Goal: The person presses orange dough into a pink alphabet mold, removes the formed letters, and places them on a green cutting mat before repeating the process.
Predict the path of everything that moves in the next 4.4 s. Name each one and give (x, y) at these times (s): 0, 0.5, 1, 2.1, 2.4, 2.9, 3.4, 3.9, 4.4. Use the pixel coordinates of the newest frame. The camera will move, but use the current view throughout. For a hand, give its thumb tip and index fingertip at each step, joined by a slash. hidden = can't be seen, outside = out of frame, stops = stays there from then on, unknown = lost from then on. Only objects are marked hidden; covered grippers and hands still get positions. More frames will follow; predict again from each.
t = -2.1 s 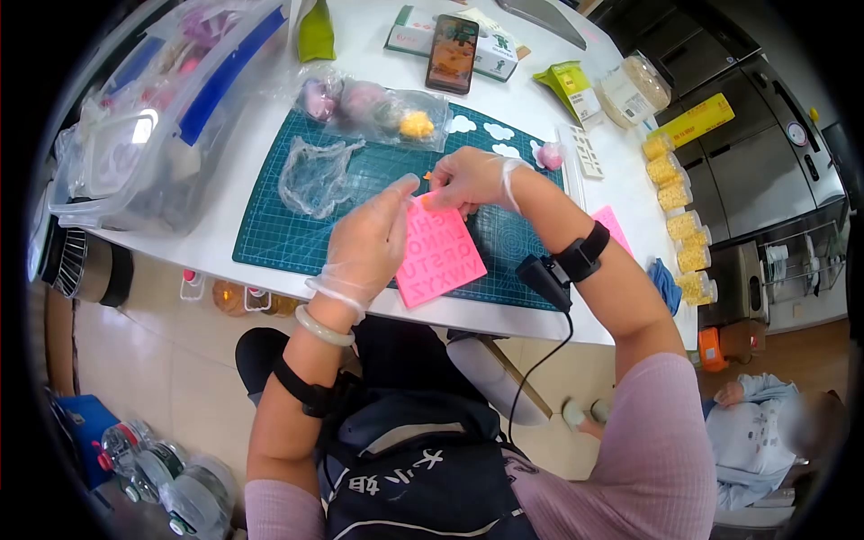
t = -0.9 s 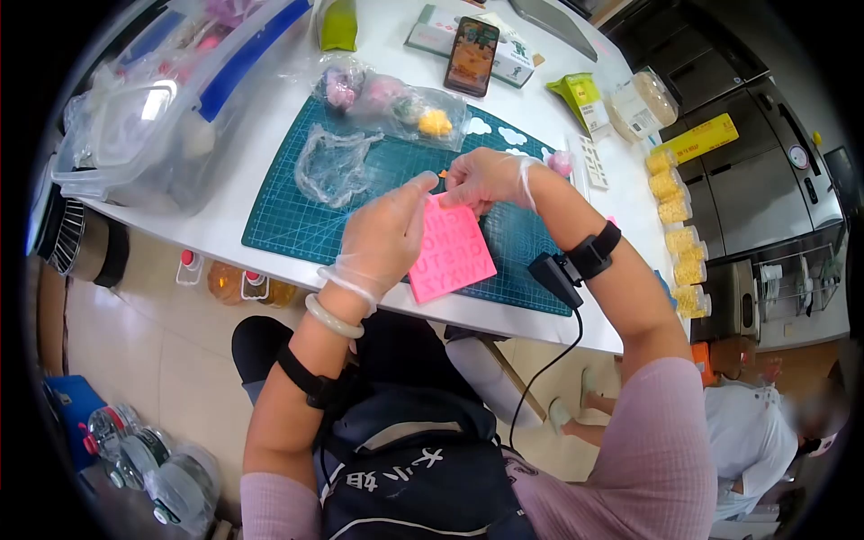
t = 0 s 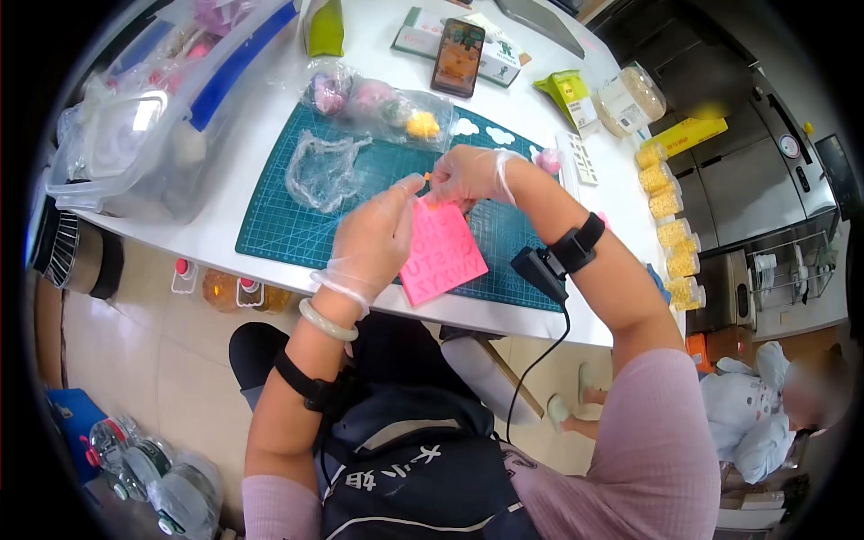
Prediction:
pink alphabet mold: (439, 251) (431, 252) (409, 240) (435, 240) (430, 242) stops
left hand: (409, 201)/(417, 179) (400, 201)/(409, 178) (314, 192)/(315, 161) (406, 278)/(429, 257) (416, 264)/(411, 256) (420, 262)/(402, 266) (416, 264)/(406, 263) stops
right hand: (424, 199)/(440, 196) (422, 215)/(433, 199) (442, 209)/(430, 226) (479, 225)/(474, 208) (468, 236)/(471, 220) (461, 263)/(472, 215) (463, 269)/(470, 223) (456, 267)/(464, 219) (457, 263)/(468, 215)

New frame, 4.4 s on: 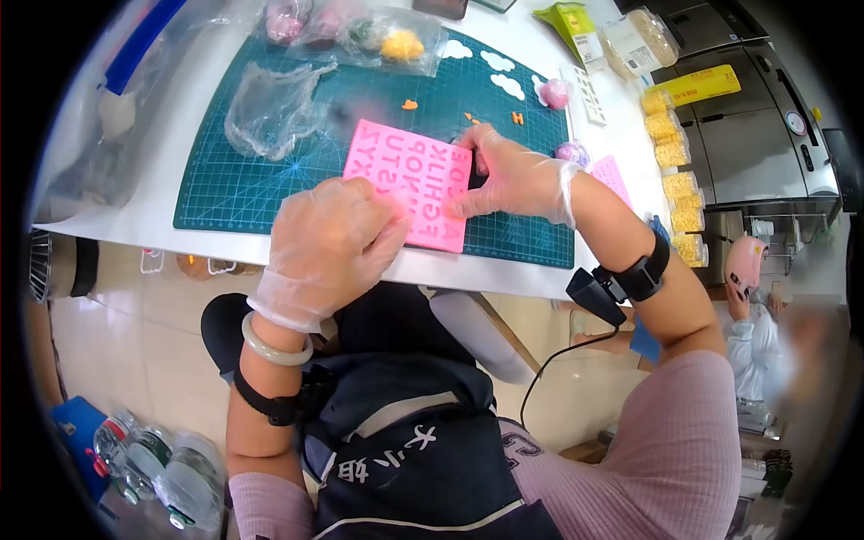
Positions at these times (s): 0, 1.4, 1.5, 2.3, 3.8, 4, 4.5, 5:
pink alphabet mold: (408, 184) (404, 183) (406, 182) (406, 184) (407, 187) (407, 187) (409, 189) (437, 186)
orange dough letter B: (448, 211) (452, 213) (450, 213) (450, 212) (452, 212) (448, 213) (453, 214) (456, 227)
right hand: (449, 213)/(461, 152) (455, 212)/(454, 158) (450, 211)/(452, 157) (453, 210)/(453, 154) (460, 207)/(455, 157) (446, 212)/(447, 155) (448, 163)/(451, 143) (487, 185)/(495, 160)

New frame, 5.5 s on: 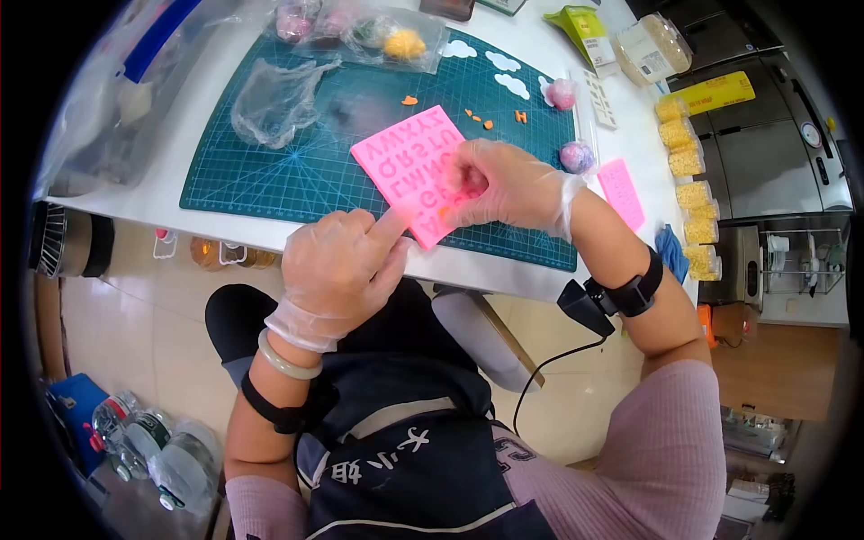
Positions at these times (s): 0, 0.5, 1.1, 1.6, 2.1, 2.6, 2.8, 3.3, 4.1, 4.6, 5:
pink alphabet mold: (417, 173) (416, 173) (415, 175) (415, 174) (418, 174) (416, 175) (419, 173) (417, 173) (419, 176) (412, 179) (365, 205)
orange dough letter B: (443, 212) (445, 216) (439, 218) (446, 217) (446, 215) (445, 216) (444, 215) (443, 215) (429, 230) (419, 242) (406, 231)
left hand: (391, 239)/(410, 203) (394, 242)/(406, 208) (394, 243)/(406, 210) (395, 241)/(408, 207) (396, 239)/(409, 206) (394, 240)/(407, 209) (397, 241)/(412, 210) (394, 239)/(409, 207) (390, 242)/(409, 214) (380, 284)/(385, 264) (396, 247)/(393, 239)
right hand: (450, 216)/(463, 186) (456, 220)/(459, 181) (445, 214)/(450, 178) (450, 205)/(453, 174) (453, 206)/(453, 173) (445, 209)/(448, 168) (450, 213)/(447, 166) (451, 208)/(446, 161) (441, 204)/(447, 155) (439, 168)/(411, 133) (429, 178)/(435, 122)

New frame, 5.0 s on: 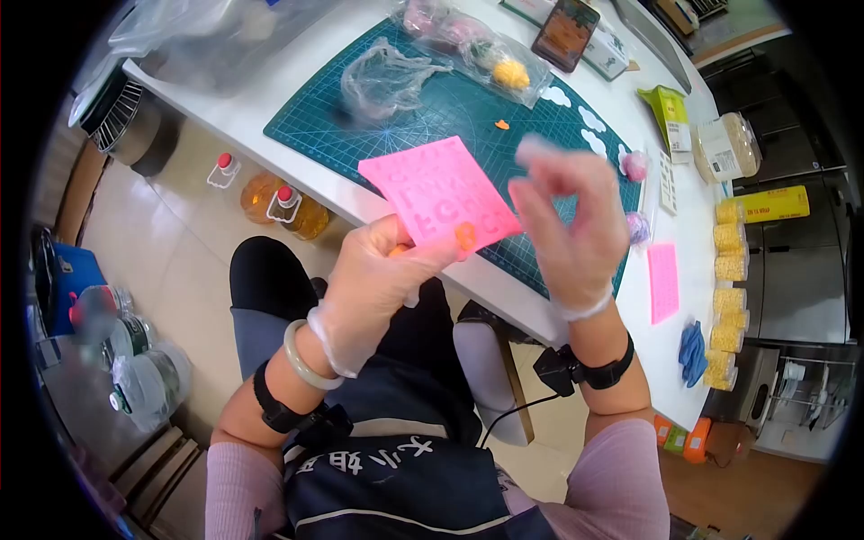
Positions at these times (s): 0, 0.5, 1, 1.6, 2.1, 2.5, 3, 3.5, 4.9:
pink alphabet mold: (440, 193) (427, 155) (427, 152) (425, 151) (459, 156) (451, 155) stops
orange dough letter B: (464, 236) (484, 211) (480, 202) (484, 191) (560, 177) (550, 245) stops
lump of orange dough: (398, 250) (411, 234) (418, 222) (415, 218) (411, 202) (393, 205) stops
left hand: (456, 240)/(454, 235) (459, 223)/(469, 202) (466, 215)/(467, 195) (467, 206)/(470, 192) (455, 198)/(444, 196) (437, 206)/(409, 202) (437, 209)/(430, 197) stops
right hand: (507, 188)/(530, 138) (464, 238)/(480, 182) (473, 219)/(475, 180) (482, 204)/(468, 173) (580, 158)/(569, 147) (578, 230)/(573, 201) (561, 263)/(583, 215) (518, 311)/(567, 233) (526, 311)/(581, 233)

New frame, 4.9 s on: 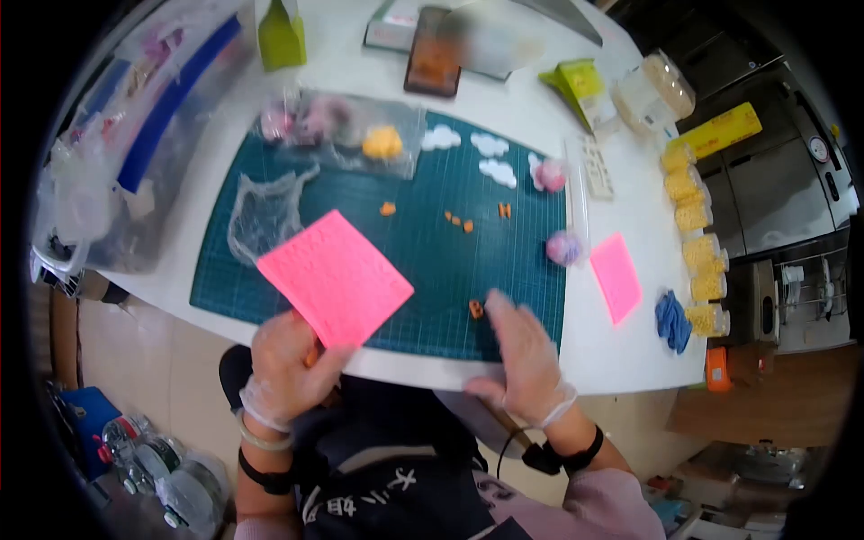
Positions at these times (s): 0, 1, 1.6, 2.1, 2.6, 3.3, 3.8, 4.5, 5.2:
orange dough letter B: (475, 309) (475, 309) (475, 309) hidden hidden hidden (479, 198) (500, 203) (519, 208)
right hand: (463, 385)/(494, 298) (451, 386)/(484, 300) (447, 388)/(485, 302) (440, 387)/(477, 300) (444, 389)/(476, 301) (474, 317)/(477, 299) (478, 189)/(478, 175) (497, 217)/(501, 208) (516, 264)/(516, 260)

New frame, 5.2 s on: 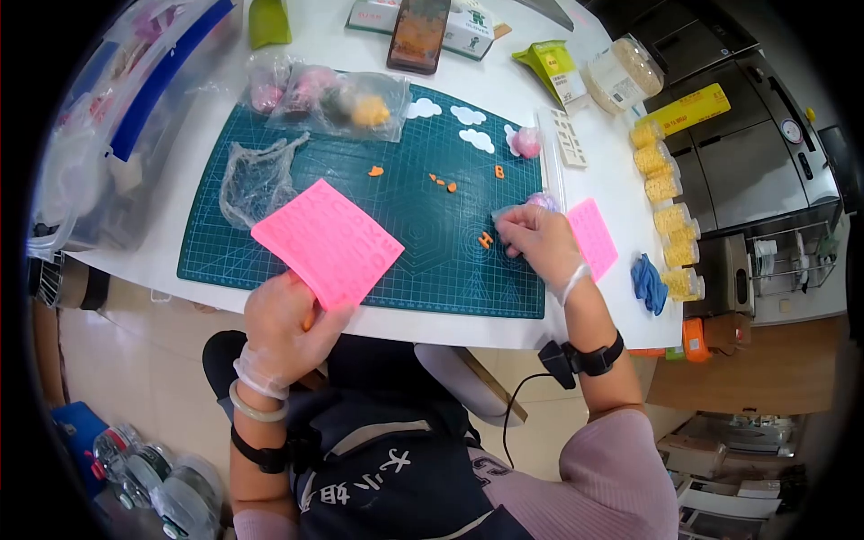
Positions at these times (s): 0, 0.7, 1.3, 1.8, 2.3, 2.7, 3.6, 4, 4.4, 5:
right hand: (499, 222)/(498, 220) (482, 235)/(498, 241) (483, 234)/(495, 238) (487, 236)/(497, 233) (487, 237)/(495, 233) (477, 243)/(499, 236) (478, 246)/(496, 232) (486, 246)/(498, 231) (479, 238)/(496, 231) (485, 231)/(493, 227)

